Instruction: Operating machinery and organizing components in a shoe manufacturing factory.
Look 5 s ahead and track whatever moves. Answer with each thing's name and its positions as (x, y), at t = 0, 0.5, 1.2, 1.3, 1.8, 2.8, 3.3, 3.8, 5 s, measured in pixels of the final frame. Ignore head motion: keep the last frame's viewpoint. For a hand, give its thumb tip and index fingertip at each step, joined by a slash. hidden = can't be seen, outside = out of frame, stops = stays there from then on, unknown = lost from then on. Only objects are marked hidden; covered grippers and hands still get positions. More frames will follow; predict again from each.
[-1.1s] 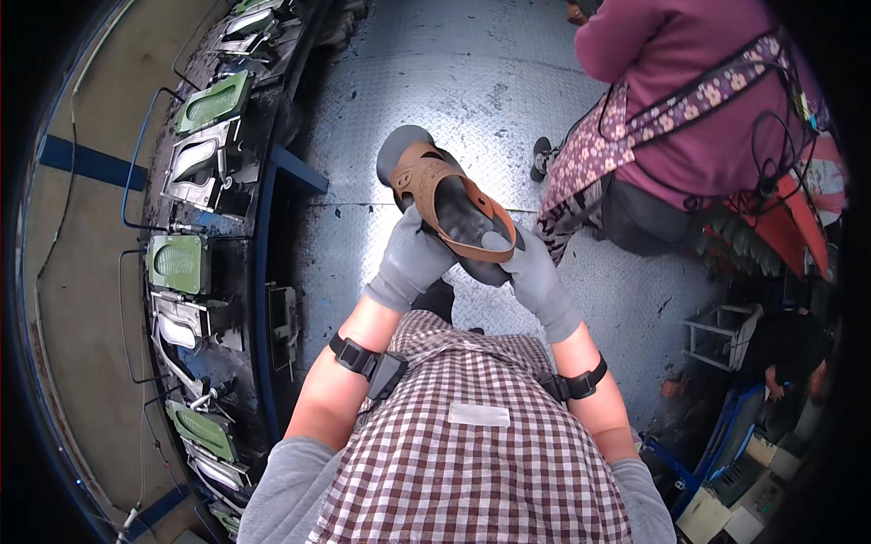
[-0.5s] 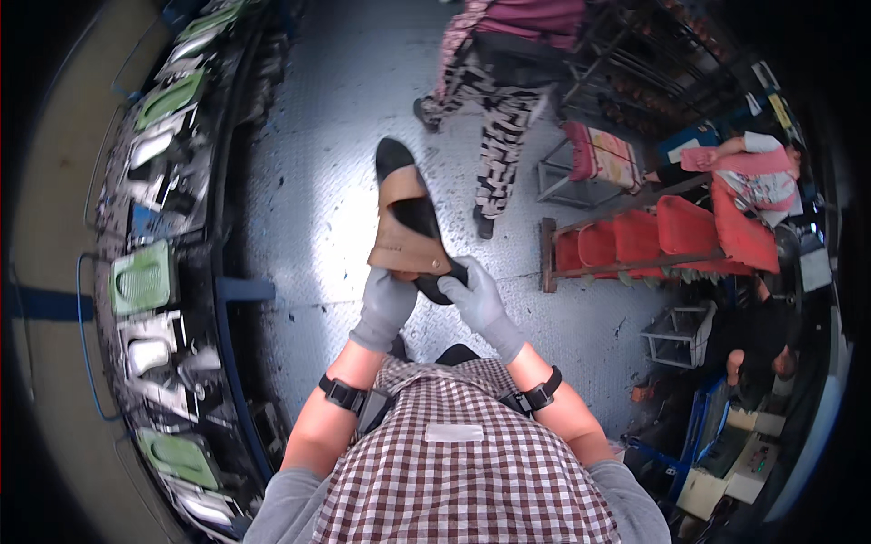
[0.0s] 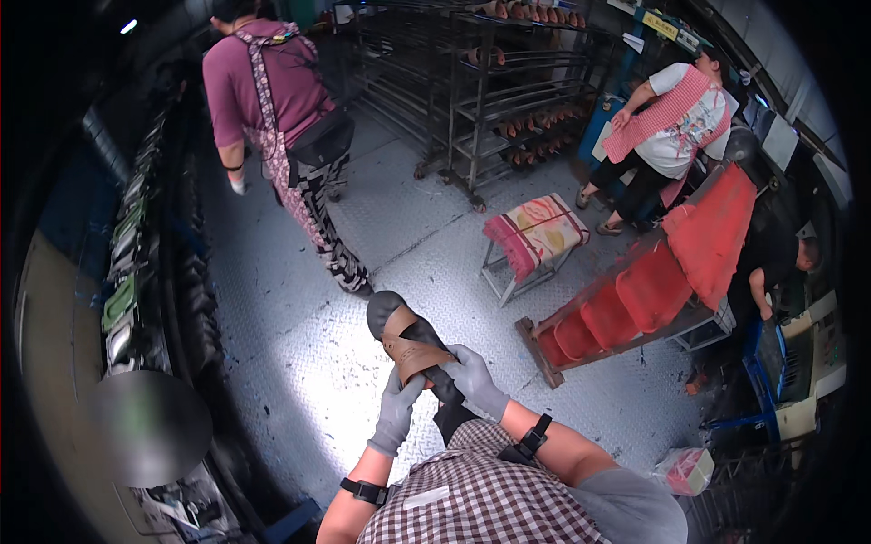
tan sandal on a dark last: (412, 347) (457, 217) (398, 73) (417, 64) hidden hidden hidden hidden hidden
pair of tan sandals on lasts: hidden hidden hidden hidden hidden (502, 126) (496, 132) (484, 149) (293, 369)
pair of tan sandals on lasts: hidden hidden hidden hidden hidden (520, 123) (521, 123) (513, 136) (254, 335)
left hand: (418, 382)/(411, 364) (372, 273)/(363, 270) (306, 263)/(300, 269) (319, 229)/(310, 238) (443, 127)/(444, 130) (504, 132)/(497, 139) (497, 137)/(495, 141) (473, 161)/(477, 160) (311, 370)/(311, 375)
right hand: (442, 365)/(440, 354) (465, 229)/(462, 229) (399, 82)/(399, 86) (409, 88)/(410, 92) (502, 135)/(502, 138) (539, 146)/(541, 149) (516, 131)/(521, 134) (508, 137)/(507, 148) (261, 332)/(264, 337)

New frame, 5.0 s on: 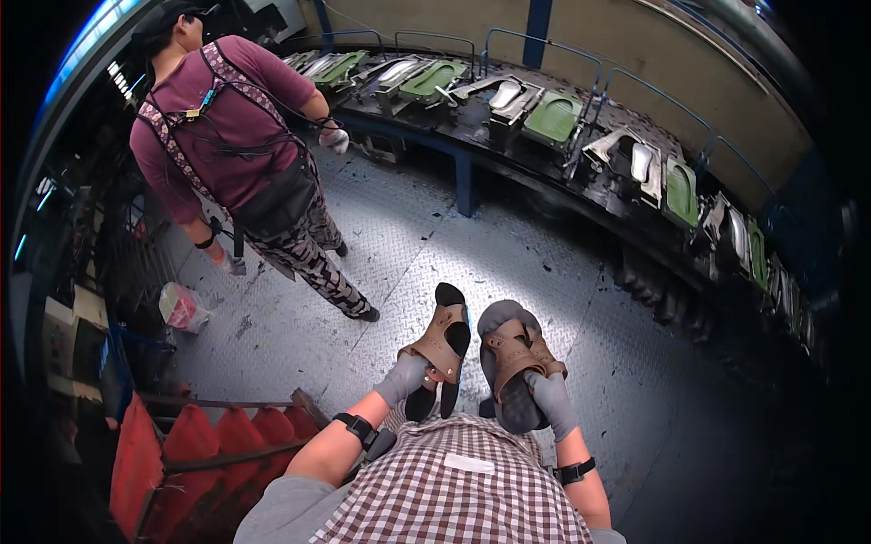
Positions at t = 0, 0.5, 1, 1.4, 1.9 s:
pair of tan sandals on lasts: (440, 351) (344, 317) (311, 220) (295, 183) (276, 156)
pair of tan sandals on lasts: (517, 363) (428, 253) (367, 155) (328, 118) (306, 95)
left hand: (439, 361)/(442, 358) (340, 321)/(340, 318) (310, 231)/(307, 232) (290, 190)/(289, 195) (274, 161)/(272, 161)
right hand: (525, 372)/(525, 370) (444, 256)/(451, 254) (376, 160)/(385, 161) (334, 123)/(340, 128) (315, 102)/(315, 109)

